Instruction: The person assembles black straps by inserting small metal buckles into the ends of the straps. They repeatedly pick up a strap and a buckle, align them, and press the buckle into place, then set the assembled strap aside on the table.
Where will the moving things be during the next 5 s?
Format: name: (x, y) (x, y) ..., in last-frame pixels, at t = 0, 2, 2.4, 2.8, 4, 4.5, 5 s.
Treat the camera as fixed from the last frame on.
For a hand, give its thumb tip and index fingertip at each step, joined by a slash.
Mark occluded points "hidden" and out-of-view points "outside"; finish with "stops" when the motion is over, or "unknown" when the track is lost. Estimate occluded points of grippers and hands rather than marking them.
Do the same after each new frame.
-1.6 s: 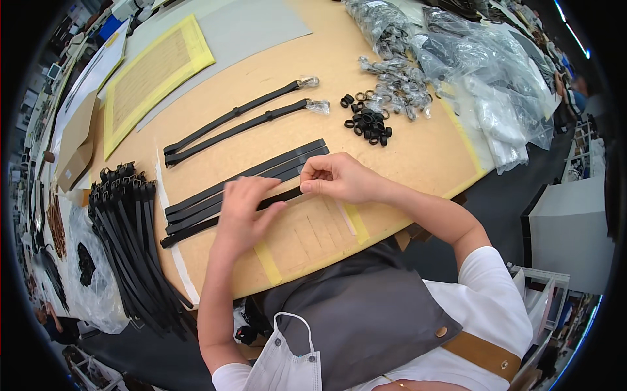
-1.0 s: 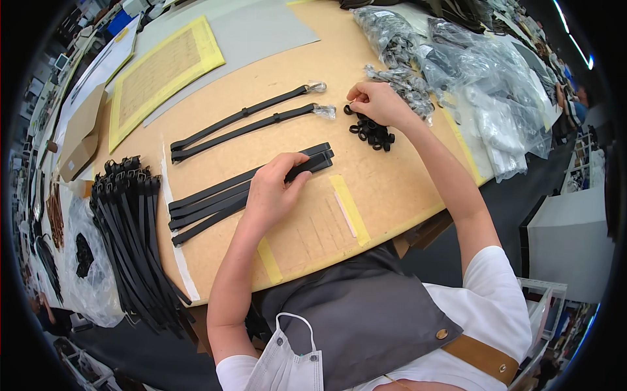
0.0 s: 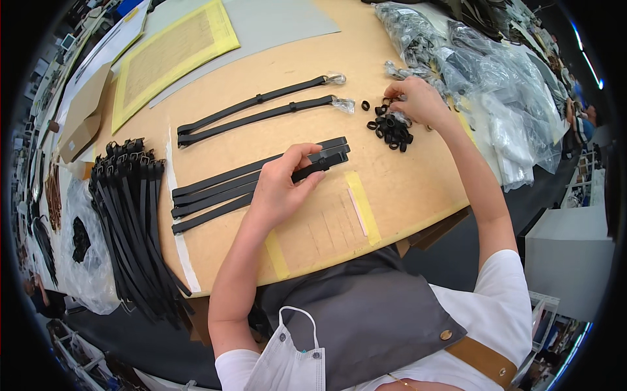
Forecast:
black leather strap: (255, 197) (252, 202) stops
small black keeper loop: (322, 163) hidden hidden (303, 193) hidden (307, 200) (305, 201)
plastic-wrapped metal clasp: (389, 102) (330, 177) (328, 181) (329, 182) (326, 186) (326, 191) (328, 193)
left hand: (319, 175)/(315, 149) (321, 191)/(318, 179) (323, 190)/(319, 178) (321, 193)/(317, 184) (322, 196)/(323, 181) (317, 202)/(326, 175) (312, 204)/(321, 173)
right hand: (395, 100)/(392, 92) (330, 179)/(325, 184) (328, 184)/(331, 188) (331, 187)/(337, 188) (327, 190)/(335, 193) (327, 191)/(321, 193) (328, 197)/(332, 203)

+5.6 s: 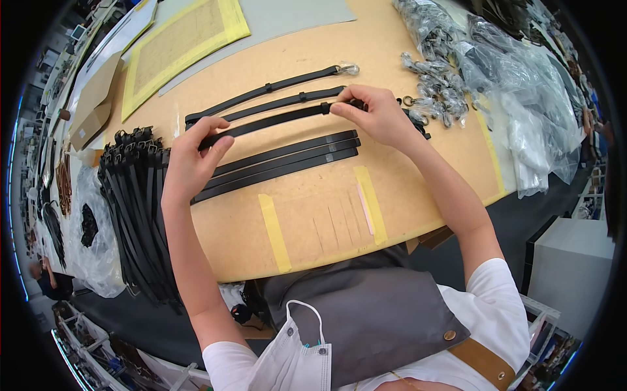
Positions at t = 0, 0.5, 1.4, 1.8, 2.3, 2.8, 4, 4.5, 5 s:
black leather strap: (266, 154) (266, 152) (272, 164) (264, 165) (265, 167) (279, 169) (266, 174) (261, 181) (261, 186)
small black keeper loop: hidden hidden (361, 109) (342, 129) (339, 141) (354, 154) (319, 161) hidden hidden
plastic-wrapped metal clasp: (346, 137) (354, 99) stops
plastic-wrapped metal clasp: hidden hidden hidden hidden hidden hidden (348, 157) (340, 168) (339, 172)
left hand: (231, 141)/(226, 129) (296, 148)/(294, 136) (327, 158)/(323, 142) (309, 150)/(306, 136) (312, 158)/(311, 142) (325, 170)/(324, 153) (321, 170)/(318, 155) (330, 178)/(330, 165) (336, 180)/(329, 163)
right hand: (338, 109)/(344, 108) (345, 144)/(345, 138) (364, 101)/(353, 105) (348, 131)/(335, 122) (340, 152)/(330, 135) (407, 100)/(401, 89) (355, 157)/(347, 150) (351, 163)/(341, 157) (339, 172)/(339, 177)

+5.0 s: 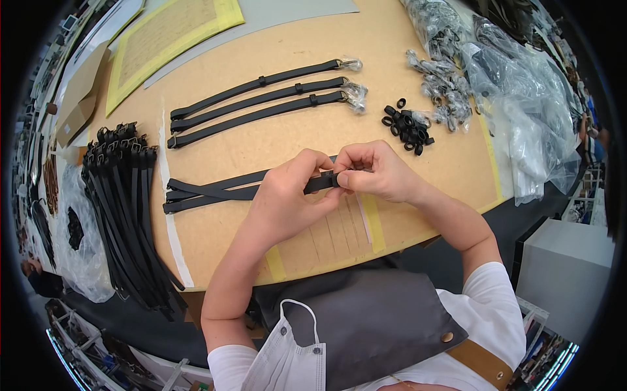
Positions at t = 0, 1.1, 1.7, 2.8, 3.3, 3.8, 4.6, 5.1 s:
black leather strap: (252, 194) (251, 194) (252, 194) (251, 126) (262, 132) (261, 152) (247, 136) (247, 136)
black leather strap: (240, 195) (240, 195) (240, 195) (240, 195) (240, 195) (240, 195) (240, 195) (262, 194)
small black keeper loop: hidden hidden (307, 191) (266, 123) (254, 136) (261, 133) (272, 127) (272, 127)
plastic-wrapped metal clasp: (338, 179) (336, 181) (333, 186) hidden (358, 123) (350, 141) (343, 115) (343, 115)
left hand: (335, 188)/(328, 170) (329, 188)/(324, 176) (324, 197)/(332, 166) (249, 146)/(241, 134) (213, 157)/(205, 142) (303, 155)/(296, 143) (320, 153)/(318, 144) (322, 178)/(316, 169)
right hand: (338, 179)/(337, 183) (337, 179)/(339, 184) (337, 187)/(342, 188) (340, 125)/(351, 135) (358, 125)/(343, 119) (351, 143)/(337, 128) (354, 161)/(355, 149) (396, 103)/(398, 98)

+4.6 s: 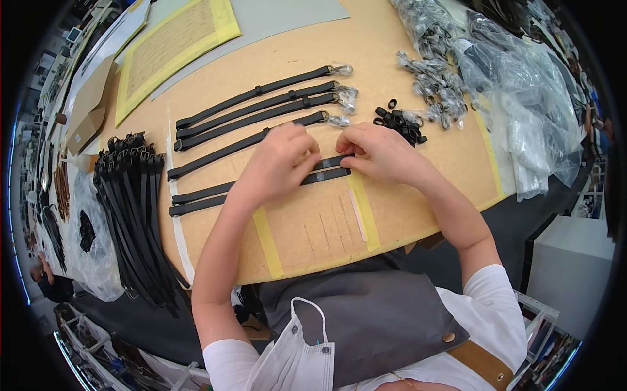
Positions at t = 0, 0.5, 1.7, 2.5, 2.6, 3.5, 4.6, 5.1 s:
black leather strap: (257, 191) (258, 196) (237, 189) (239, 186) (242, 184) (256, 194) (228, 198) (227, 196)
small black keeper loop: hidden hidden (332, 149) (333, 132) (330, 137) (337, 150) hidden (305, 177)
plastic-wrapped metal clasp: hidden hidden hidden hidden hidden (415, 86) (337, 153) (324, 172)
left hand: (313, 156)/(310, 148) (317, 180)/(310, 171) (308, 165)/(307, 151) (310, 164)/(304, 150) (308, 159)/(301, 147) (307, 171)/(307, 154) (308, 173)/(303, 157) (314, 184)/(310, 168)
right hand: (347, 162)/(347, 151) (385, 104)/(388, 99) (343, 159)/(331, 139) (341, 129)/(336, 126) (338, 136)/(336, 135) (414, 88)/(417, 82) (345, 146)/(340, 144) (340, 167)/(331, 160)

